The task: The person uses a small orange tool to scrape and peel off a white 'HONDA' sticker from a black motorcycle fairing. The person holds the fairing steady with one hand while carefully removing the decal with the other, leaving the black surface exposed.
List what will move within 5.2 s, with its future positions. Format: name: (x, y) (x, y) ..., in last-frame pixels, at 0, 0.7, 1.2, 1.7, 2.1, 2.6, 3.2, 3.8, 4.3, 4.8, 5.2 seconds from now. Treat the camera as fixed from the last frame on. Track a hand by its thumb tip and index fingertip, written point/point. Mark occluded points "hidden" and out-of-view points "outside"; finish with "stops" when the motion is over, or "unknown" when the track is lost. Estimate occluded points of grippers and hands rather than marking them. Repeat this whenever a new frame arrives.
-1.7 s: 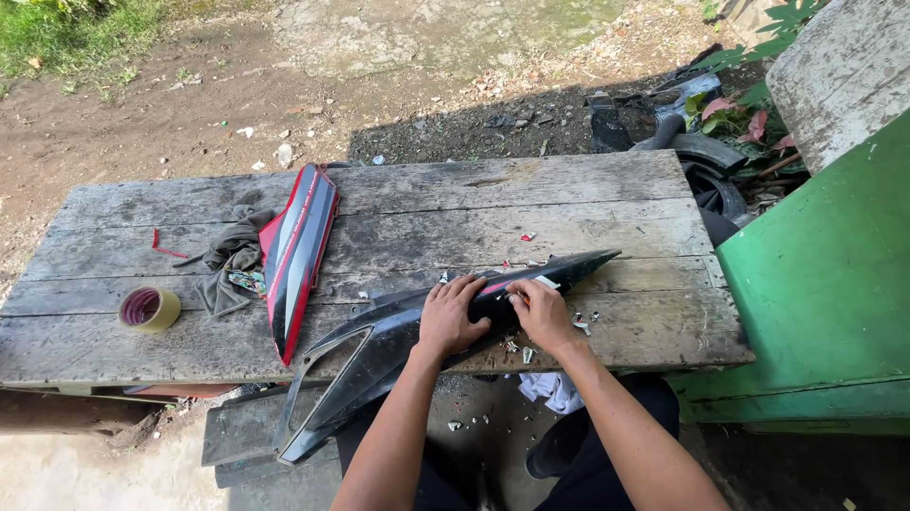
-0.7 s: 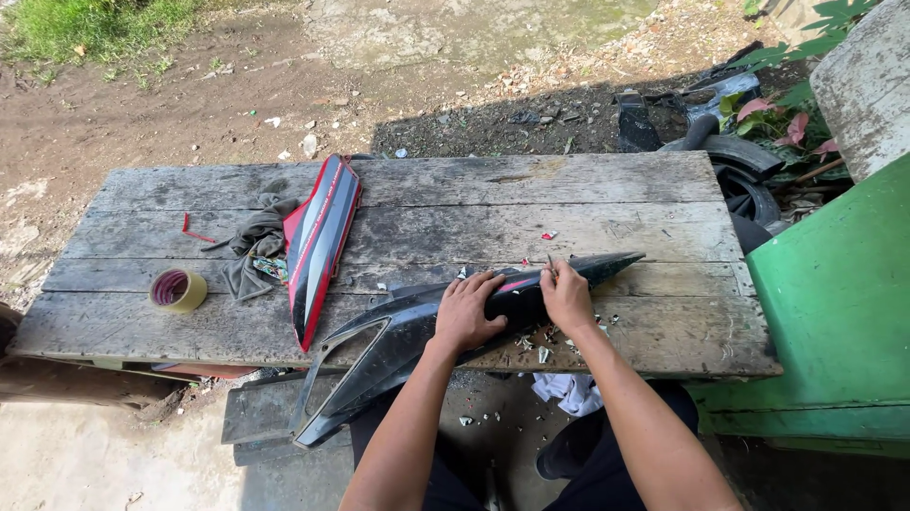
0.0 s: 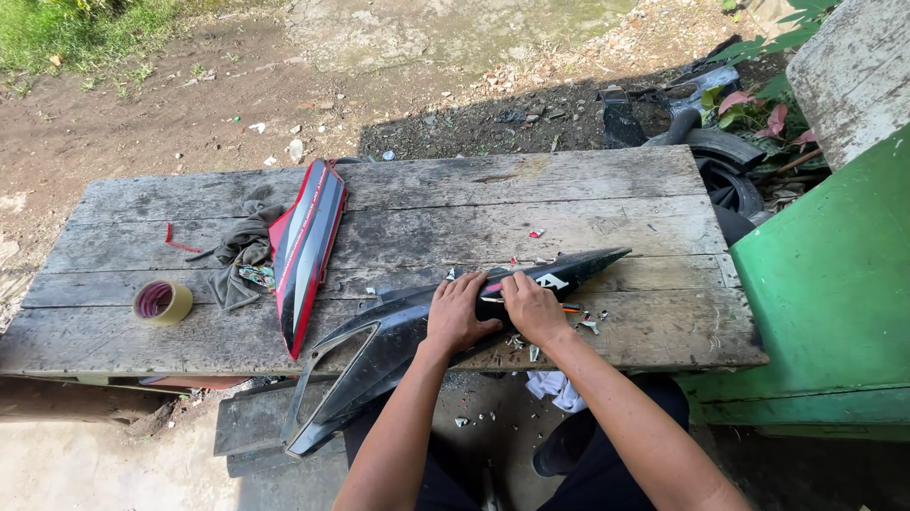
small orange utility knife: (540, 305) (518, 278) (522, 292) (527, 306) (536, 302) (535, 301) (535, 300) (532, 300) (499, 297) (526, 297) (496, 294)
left hand: (497, 324)/(487, 274) (493, 332)/(489, 276) (493, 334)/(490, 282) (501, 327)/(489, 288) (501, 327)/(467, 283) (502, 330)/(468, 285) (501, 328)/(471, 284) stops
right hand: (505, 289)/(509, 289) (513, 288)/(516, 288) (516, 286)/(517, 285) (523, 313)/(522, 303) (503, 301)/(508, 300) (503, 300)/(504, 295) (500, 299)/(503, 292) (501, 308)/(506, 300) (501, 300)/(505, 292) stops

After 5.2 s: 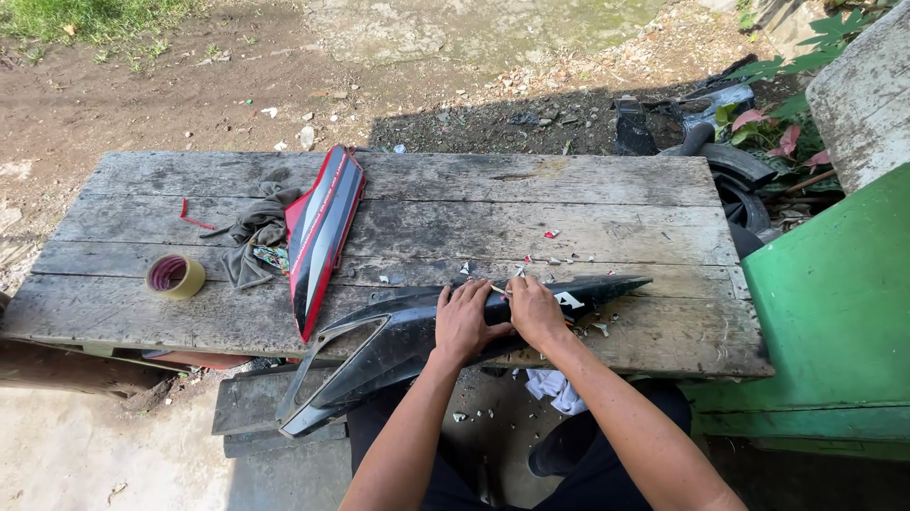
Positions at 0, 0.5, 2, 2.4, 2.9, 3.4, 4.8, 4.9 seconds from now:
small orange utility knife: (509, 295) (537, 297) hidden hidden (557, 322) hidden (565, 320) (565, 321)
left hand: (515, 328)/(491, 283) (513, 330)/(489, 284) (516, 330)/(491, 285) (514, 330)/(490, 284) (516, 332)/(491, 285) (524, 333)/(504, 282) (525, 335)/(518, 279) (524, 336)/(517, 279)
right hand: (512, 296)/(513, 292) (507, 294)/(510, 293) (514, 291)/(518, 292) (511, 292)/(518, 296) (560, 268)/(554, 274) (539, 312)/(541, 300) (534, 305)/(536, 301) (537, 303)/(541, 300)

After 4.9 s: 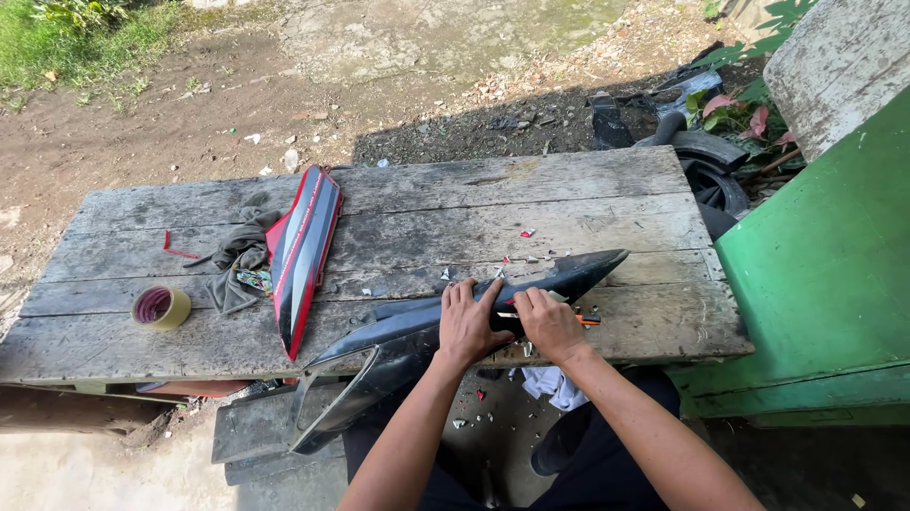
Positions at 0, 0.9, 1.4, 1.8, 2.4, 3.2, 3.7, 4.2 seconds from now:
small orange utility knife: (549, 318) (548, 314) (537, 298) hidden hidden hidden hidden hidden
right hand: (520, 303)/(523, 299) (514, 305)/(517, 294) (520, 300)/(531, 284) (523, 322)/(516, 302) (523, 330)/(509, 314) stops

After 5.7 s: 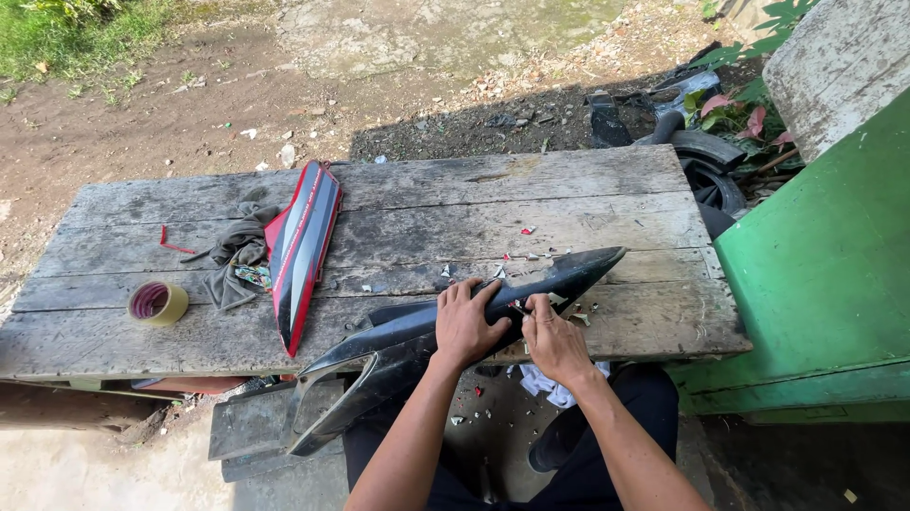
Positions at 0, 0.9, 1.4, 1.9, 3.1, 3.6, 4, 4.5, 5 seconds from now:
small orange utility knife: (526, 312) hidden hidden hidden hidden (542, 323) (539, 327) (541, 308) (570, 301)
right hand: (529, 316)/(531, 308) (524, 324)/(516, 318) (525, 326)/(518, 320) (523, 325)/(515, 320) (522, 328)/(518, 321) (525, 319)/(533, 306) (515, 316)/(519, 309) (528, 305)/(529, 307) (553, 302)/(544, 307)

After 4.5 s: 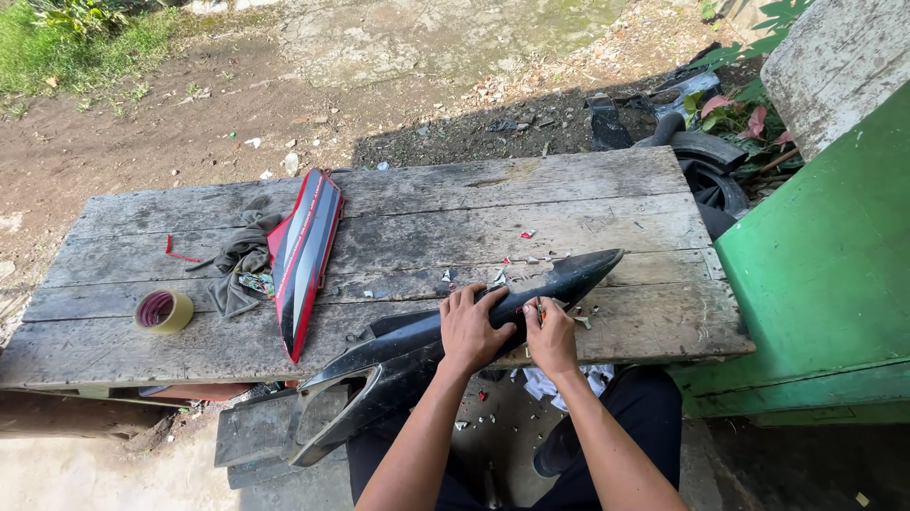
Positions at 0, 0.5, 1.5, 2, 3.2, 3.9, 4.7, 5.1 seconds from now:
small orange utility knife: (540, 311) (569, 303) (531, 311) (554, 309) (554, 319) hidden hidden hidden
right hand: (528, 308)/(529, 310) (553, 304)/(544, 309) (535, 308)/(537, 308) (553, 313)/(544, 304) (546, 324)/(560, 316) (528, 329)/(521, 323) stops

